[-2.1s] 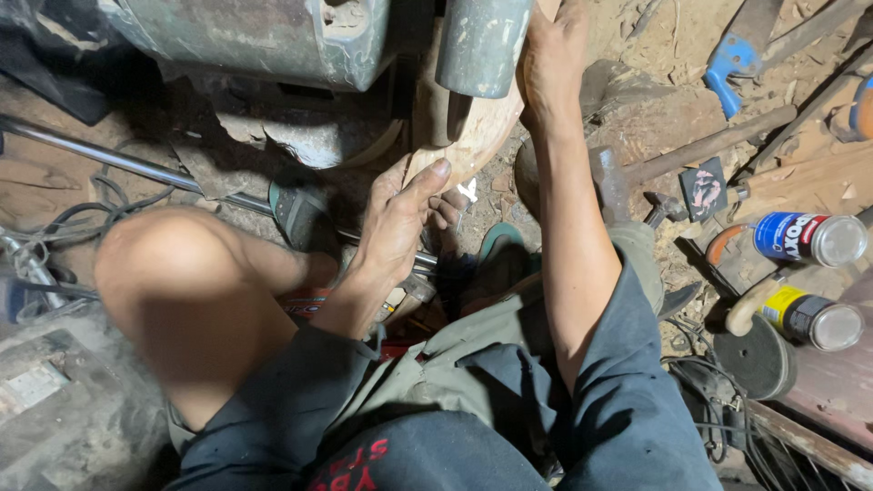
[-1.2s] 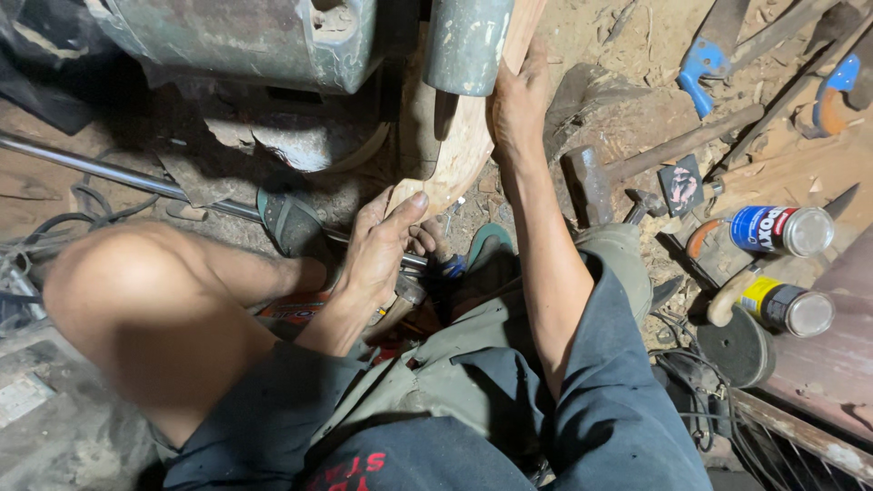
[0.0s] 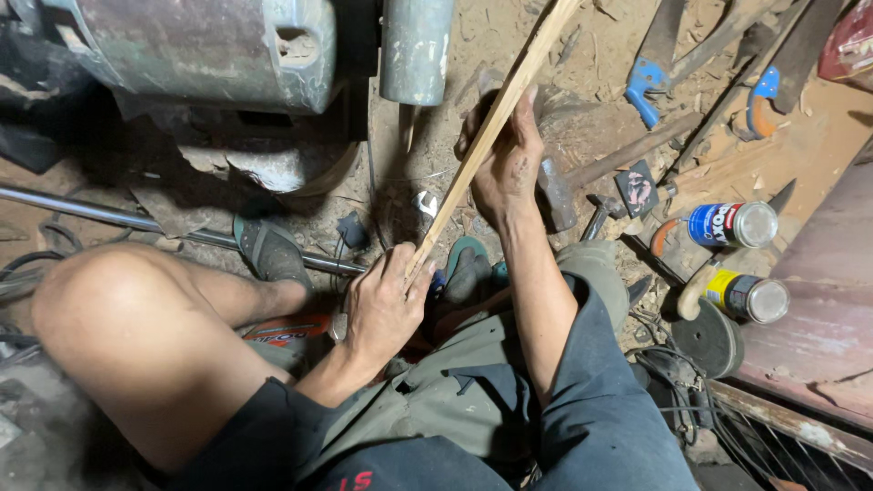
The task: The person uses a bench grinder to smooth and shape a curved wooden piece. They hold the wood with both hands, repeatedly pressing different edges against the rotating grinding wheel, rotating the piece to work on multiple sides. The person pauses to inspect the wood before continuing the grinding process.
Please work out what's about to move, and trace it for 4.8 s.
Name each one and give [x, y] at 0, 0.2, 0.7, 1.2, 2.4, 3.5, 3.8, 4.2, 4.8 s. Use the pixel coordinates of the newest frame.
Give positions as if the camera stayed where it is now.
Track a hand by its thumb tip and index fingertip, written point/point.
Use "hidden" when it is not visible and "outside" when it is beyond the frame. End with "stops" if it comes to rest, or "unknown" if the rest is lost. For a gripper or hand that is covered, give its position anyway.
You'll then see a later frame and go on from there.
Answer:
curved carved wooden piece: [505, 104] [481, 101] [455, 97] [453, 96] [454, 117] [506, 119] [477, 129] [473, 118] [451, 104]
left hand: [430, 267]/[414, 258] [422, 269]/[419, 264] [412, 268]/[413, 288] [409, 248]/[409, 269] [416, 271]/[415, 294] [445, 283]/[448, 272] [415, 257]/[449, 254] [403, 226]/[462, 222] [393, 219]/[401, 221]
right hand: [530, 94]/[491, 103] [496, 99]/[480, 98] [436, 117]/[448, 85] [444, 105]/[453, 72] [441, 126]/[455, 93] [528, 98]/[489, 109] [482, 107]/[489, 94] [484, 99]/[474, 98] [454, 65]/[478, 18]

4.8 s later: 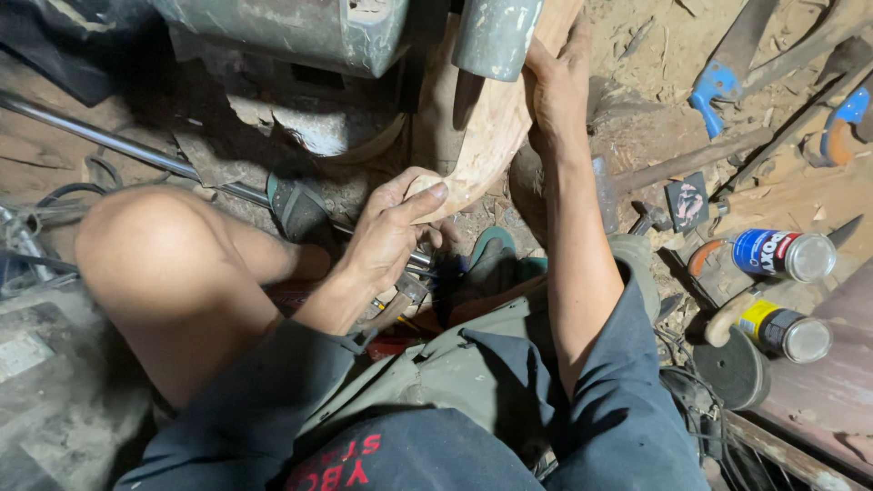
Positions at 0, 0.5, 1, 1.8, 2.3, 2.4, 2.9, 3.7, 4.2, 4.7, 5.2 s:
curved carved wooden piece: [518, 79] [514, 77] [526, 85] [598, 159] [565, 129] [564, 129] [558, 133] [542, 117] [544, 126] [266, 141] [302, 132]
left hand: [442, 189]/[447, 193] [438, 199]/[443, 203] [461, 246]/[464, 240] [500, 253]/[504, 241] [487, 245]/[480, 231] [487, 245]/[480, 230] [485, 242]/[479, 231] [474, 209]/[480, 195] [474, 277]/[499, 270] [448, 195]/[452, 174] [444, 162]/[454, 148]
right hand: [526, 39]/outside [514, 55]/[542, 16] [538, 80]/[542, 58] [635, 102]/[569, 76] [595, 99]/[568, 91] [590, 102]/[566, 93] [643, 107]/[601, 83] [564, 116]/[560, 91] [568, 202]/[560, 172] [526, 179]/[529, 161] [530, 136]/[533, 120]

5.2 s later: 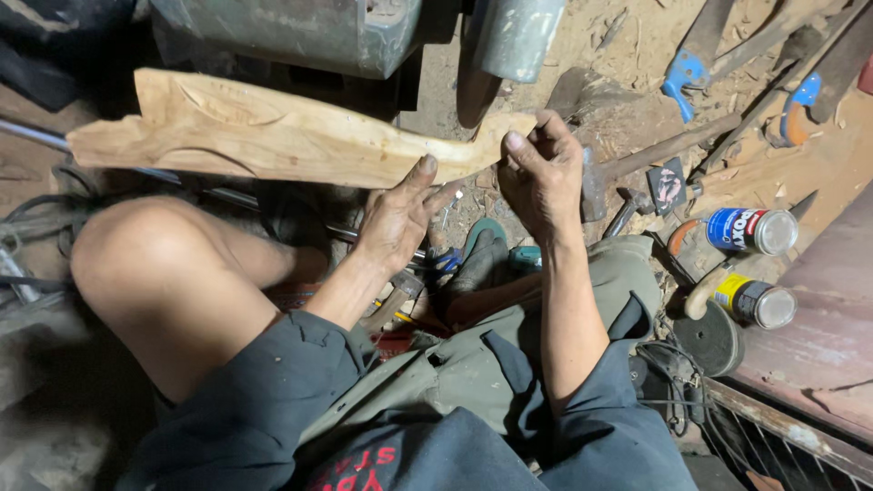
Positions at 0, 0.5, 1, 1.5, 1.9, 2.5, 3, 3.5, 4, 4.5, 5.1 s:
curved carved wooden piece: [280, 139] [277, 137] [279, 133] [279, 132] [277, 132] [258, 160] [219, 186] [376, 72] [575, 114] [554, 67] [543, 79]
left hand: [427, 165]/[437, 150] [413, 156]/[430, 146] [414, 157]/[431, 142] [412, 159]/[426, 141] [410, 157]/[425, 143] [410, 188]/[421, 173] [426, 223]/[435, 190] [381, 183]/[391, 166] [457, 183]/[489, 207] [442, 171]/[450, 162] [444, 154]/[451, 150]
right hand: [513, 136]/[516, 120] [498, 130]/[501, 111] [497, 131]/[501, 111] [498, 132]/[502, 115] [495, 129]/[497, 113] [490, 167]/[493, 151] [500, 203]/[501, 182] [476, 282]/[454, 227] [581, 136]/[576, 106] [539, 102]/[572, 44] [537, 80]/[575, 26]

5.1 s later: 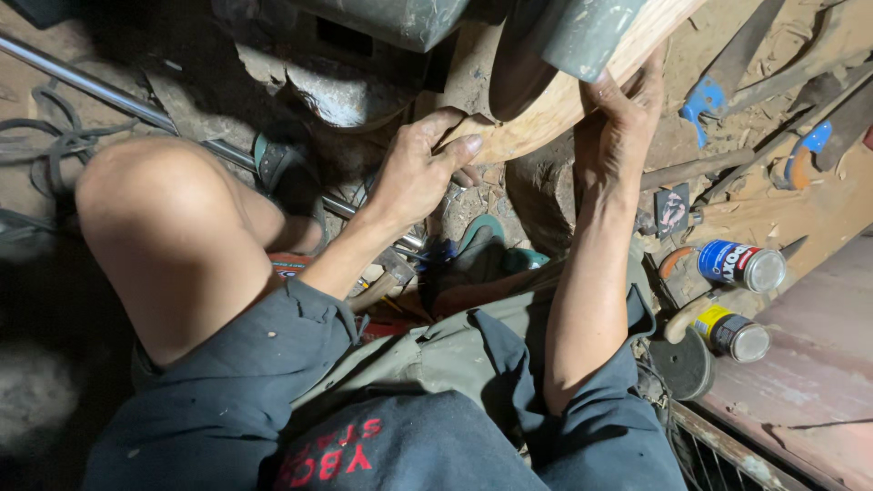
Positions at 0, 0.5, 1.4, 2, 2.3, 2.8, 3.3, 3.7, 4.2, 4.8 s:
curved carved wooden piece: [600, 71] [593, 80] [615, 64] [618, 64] [626, 73] [664, 137] [634, 112] [638, 119] [521, 185] [582, 134]
left hand: [477, 138]/[483, 133] [479, 137]/[484, 135] [465, 161]/[469, 150] [475, 171]/[486, 156] [474, 214]/[479, 201] [497, 198]/[494, 152] [512, 195]/[510, 169] [505, 206]/[503, 184] [485, 175]/[497, 182] [510, 181]/[517, 152]
right hand: [593, 71]/[643, 16] [593, 66]/[642, 12] [576, 98]/[605, 47] [590, 104]/[622, 61] [613, 90]/[632, 54] [603, 142]/[618, 131] [562, 176]/[572, 131] [566, 184]/[568, 139] [557, 187]/[549, 153] [636, 133]/[602, 95]

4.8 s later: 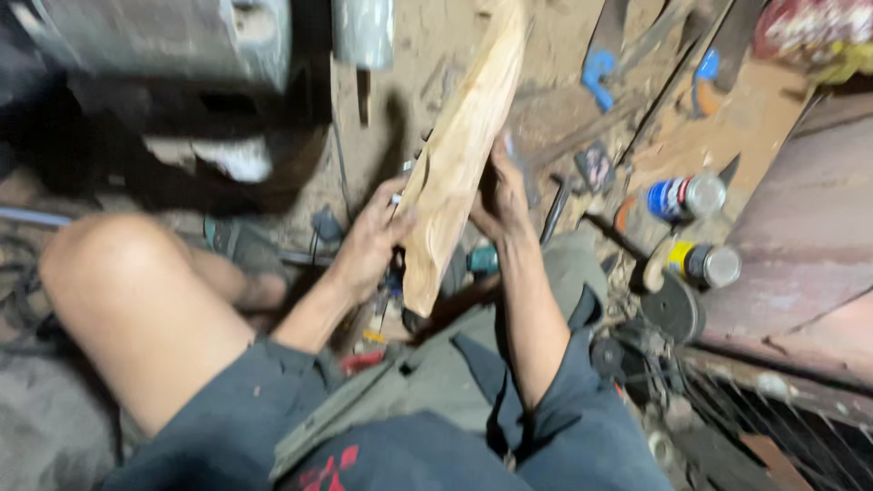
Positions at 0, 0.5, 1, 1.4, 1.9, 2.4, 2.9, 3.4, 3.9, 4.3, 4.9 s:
curved carved wooden piece: [461, 157] [469, 161] [405, 239] [373, 244] [372, 242] [375, 239] [375, 239] [374, 239] [377, 240] [407, 243] [441, 236]
left hand: [414, 215]/[417, 189] [419, 233]/[409, 201] [399, 251]/[388, 227] [371, 238]/[359, 213] [368, 239]/[356, 217] [370, 235]/[356, 212] [371, 236]/[357, 215] [369, 235]/[362, 218] [373, 235]/[360, 214] [405, 245]/[398, 231] [442, 227]/[416, 200]
right hand: [501, 142]/[469, 120] [472, 165]/[469, 155] [451, 151]/[447, 139] [412, 141]/[404, 125] [406, 140]/[401, 126] [404, 135]/[400, 123] [401, 134]/[397, 122] [399, 133]/[397, 125] [400, 134]/[398, 125] [414, 134]/[405, 128] [442, 116]/[435, 110]

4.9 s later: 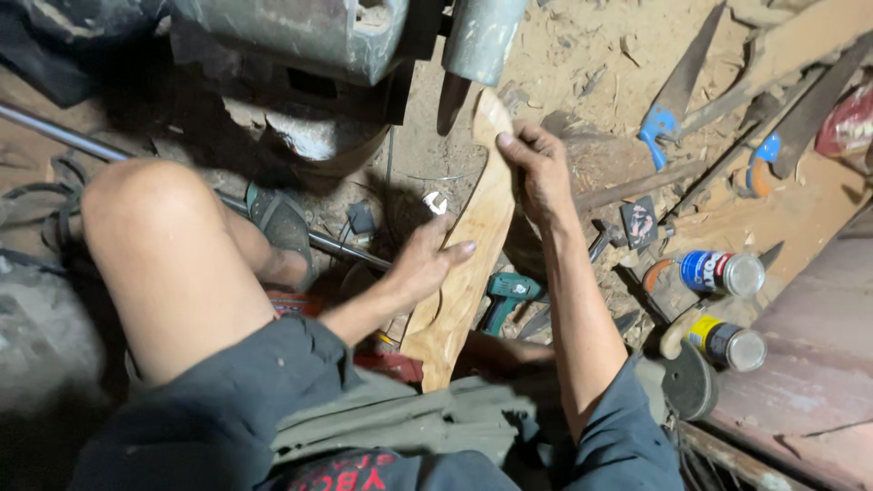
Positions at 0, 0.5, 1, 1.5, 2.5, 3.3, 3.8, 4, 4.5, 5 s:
curved carved wooden piece: [471, 248] [502, 269] [499, 270] [509, 261] [474, 257] [497, 263] [507, 263] [518, 257] [521, 256] [528, 249]
left hand: [474, 240]/[452, 208] [502, 274]/[489, 243] [500, 276]/[472, 241] [510, 273]/[480, 241] [477, 252]/[465, 221] [494, 262]/[469, 230] [506, 268]/[477, 235] [518, 263]/[499, 230] [521, 259]/[503, 229] [532, 250]/[495, 222]
right hand: [500, 130]/[493, 124] [500, 155]/[495, 157] [485, 159]/[481, 161] [487, 155]/[485, 157] [494, 134]/[488, 139] [500, 141]/[495, 147] [495, 147]/[491, 148] stops

